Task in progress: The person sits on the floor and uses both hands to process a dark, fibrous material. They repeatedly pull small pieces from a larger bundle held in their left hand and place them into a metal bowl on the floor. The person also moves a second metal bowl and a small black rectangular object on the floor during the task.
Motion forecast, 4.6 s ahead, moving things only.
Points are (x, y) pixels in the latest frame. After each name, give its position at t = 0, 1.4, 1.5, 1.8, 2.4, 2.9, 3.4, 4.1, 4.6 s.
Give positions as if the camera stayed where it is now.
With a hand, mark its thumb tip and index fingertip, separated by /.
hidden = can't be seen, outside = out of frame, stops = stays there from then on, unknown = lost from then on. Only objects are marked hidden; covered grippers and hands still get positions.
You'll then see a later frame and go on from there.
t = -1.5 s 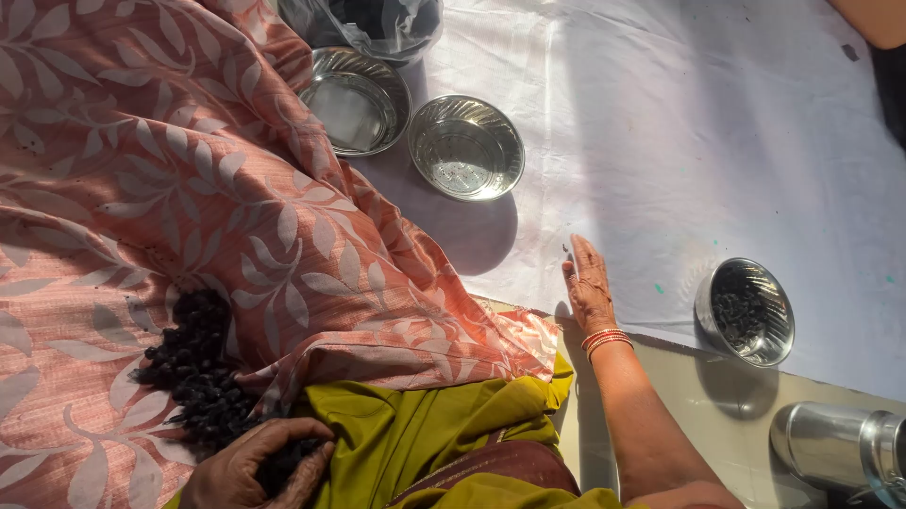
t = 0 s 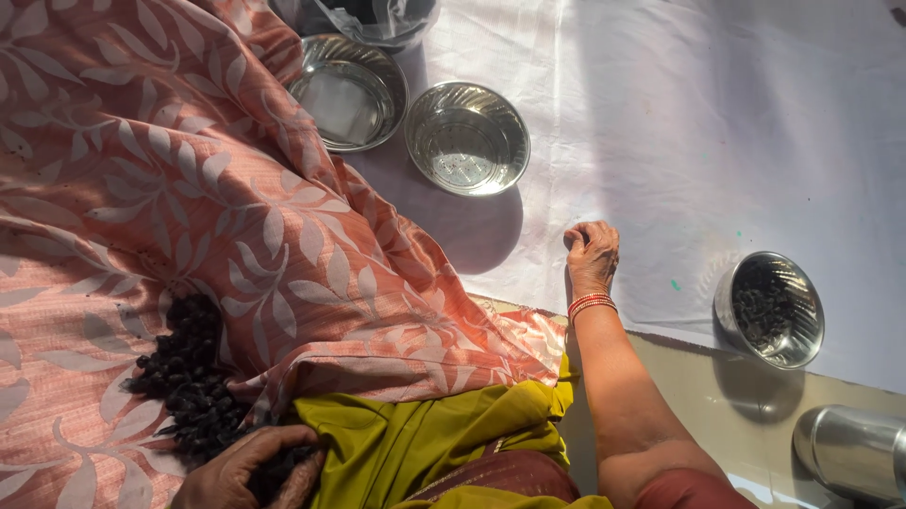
right hand: (572, 234)/(575, 234) (550, 249)/(577, 230) (549, 246)/(574, 226) (555, 248)/(572, 239) (572, 228)/(575, 235) (497, 154)/(513, 163) (594, 237)/(580, 220) (590, 238)/(587, 227) (582, 234)/(586, 235)

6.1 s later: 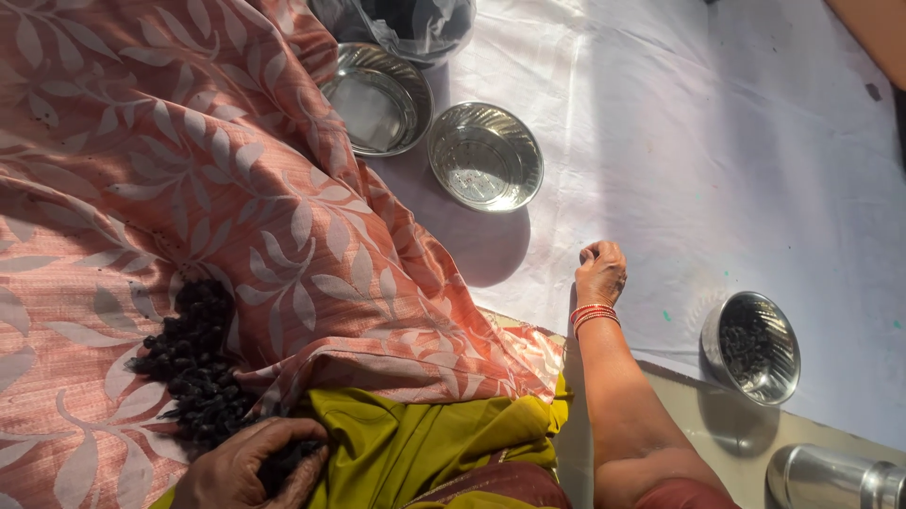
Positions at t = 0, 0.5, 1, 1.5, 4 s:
empty ribbed steel bowl: (486, 157) (486, 157) (531, 181) (602, 230) (605, 240)
handful of small black fabric pieces: (286, 462) (300, 454) (314, 452) outside hidden
left hand: (330, 457)/(320, 425) (336, 449)/(328, 421) (344, 448)/(339, 423) (329, 507)/(322, 471) outside/(10, 462)
right hand: (585, 252)/(588, 254) (544, 171)/(554, 160) (561, 223)/(560, 228) (603, 268)/(607, 268) (495, 224)/(498, 205)

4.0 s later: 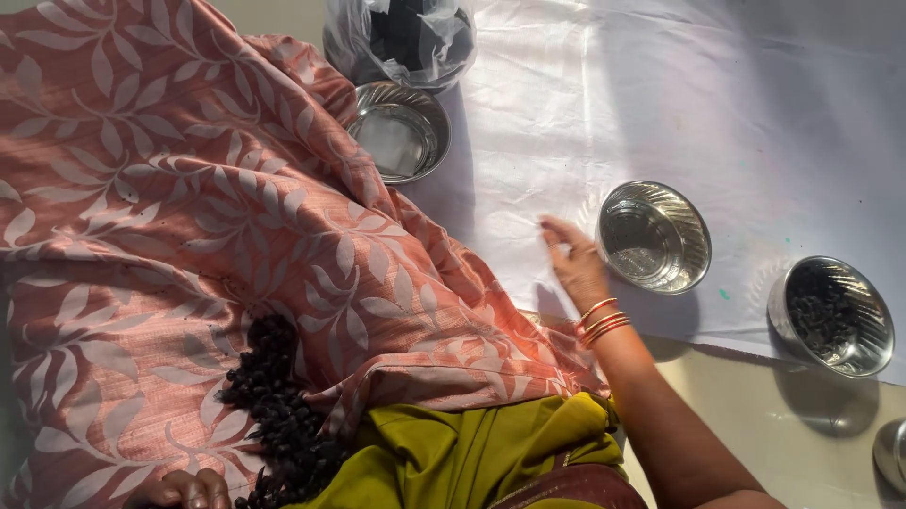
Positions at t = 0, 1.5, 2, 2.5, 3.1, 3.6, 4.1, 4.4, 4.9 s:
black thread spool: hidden (450, 173) (450, 173) (461, 213) (488, 287) stops
handful of small black fabric pieces: hidden hidden (157, 508) outside outside outside outside outside outside
right hand: (539, 239)/(539, 221) (593, 184)/(599, 149) (447, 205)/(459, 168) (461, 226)/(463, 205) (354, 505)/(277, 402) (429, 423)/(404, 413) outside outside (410, 482)/(378, 494)

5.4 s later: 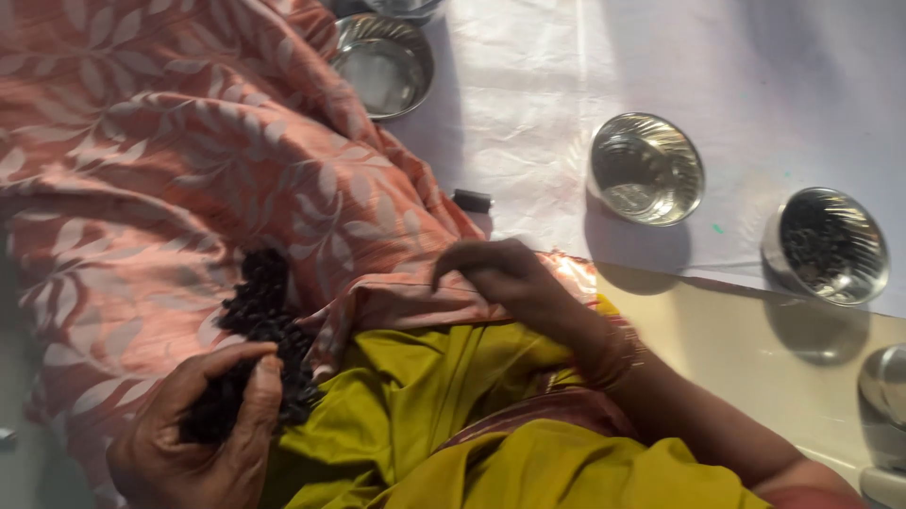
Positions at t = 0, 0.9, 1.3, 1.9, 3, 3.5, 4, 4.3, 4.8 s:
empty ribbed steel bowl: (646, 170) (632, 162) (573, 170) (534, 190) stops
handful of small black fabric pieces: (219, 404) (206, 384) (220, 402) (313, 372) (338, 365) (342, 390) (351, 384) (328, 384) (332, 374)
left hand: (263, 370)/(251, 354) (258, 359)/(257, 339) (276, 368)/(275, 352) (360, 351)/(367, 332) (382, 361)/(380, 340) (394, 391)/(380, 378) (372, 390)/(363, 369) (361, 377)/(346, 369) (375, 376)/(372, 351)
right hand: (469, 276)/(444, 280) (662, 193)/(693, 195) (604, 214)/(608, 201) (487, 239)/(467, 235) (398, 353)/(385, 346) (418, 371)/(405, 368) (413, 366)/(409, 365) (395, 382)/(386, 381) (389, 363)/(390, 376)

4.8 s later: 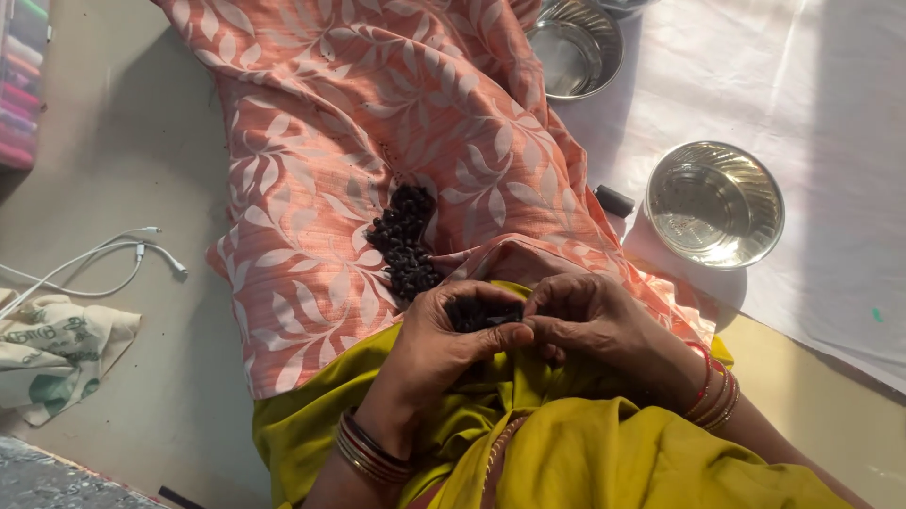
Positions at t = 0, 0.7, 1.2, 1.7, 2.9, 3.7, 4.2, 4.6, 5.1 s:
handful of small black fabric pieces: (481, 314) (480, 317) (466, 304) (461, 303) (476, 317) (467, 298) (473, 302) (473, 299) (467, 308)
left hand: (521, 329)/(521, 307) (514, 321)/(505, 309) (511, 313)/(503, 295) (508, 304)/(498, 287) (508, 310)/(501, 301) (496, 280)/(497, 277) (506, 300)/(487, 259) (506, 308)/(507, 270) (509, 313)/(507, 299)
right hand: (534, 324)/(527, 336) (525, 333)/(510, 332) (526, 305)/(504, 315) (517, 310)/(500, 304) (521, 335)/(500, 323) (526, 286)/(516, 302) (518, 329)/(513, 309) (536, 303)/(518, 299) (533, 296)/(507, 284)

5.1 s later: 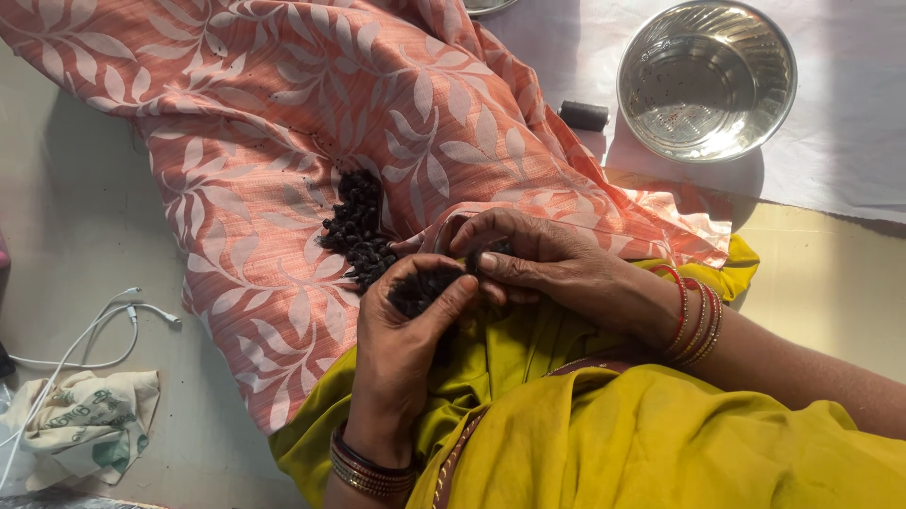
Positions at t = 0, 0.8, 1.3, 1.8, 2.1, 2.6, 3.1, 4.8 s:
handful of small black fabric pieces: (423, 290) (423, 294) (427, 309) (431, 297) (433, 290) (430, 289) (422, 289) hidden
left hand: (470, 282)/(465, 266) (459, 287)/(465, 276) (460, 297)/(452, 287) (476, 297)/(472, 289) (470, 282)/(458, 264) stops
right hand: (486, 260)/(457, 252) (480, 278)/(472, 280) (489, 309)/(476, 308) (510, 295)/(495, 300) (473, 281)/(470, 293) (479, 292)/(471, 293) (478, 314)/(460, 314) outside

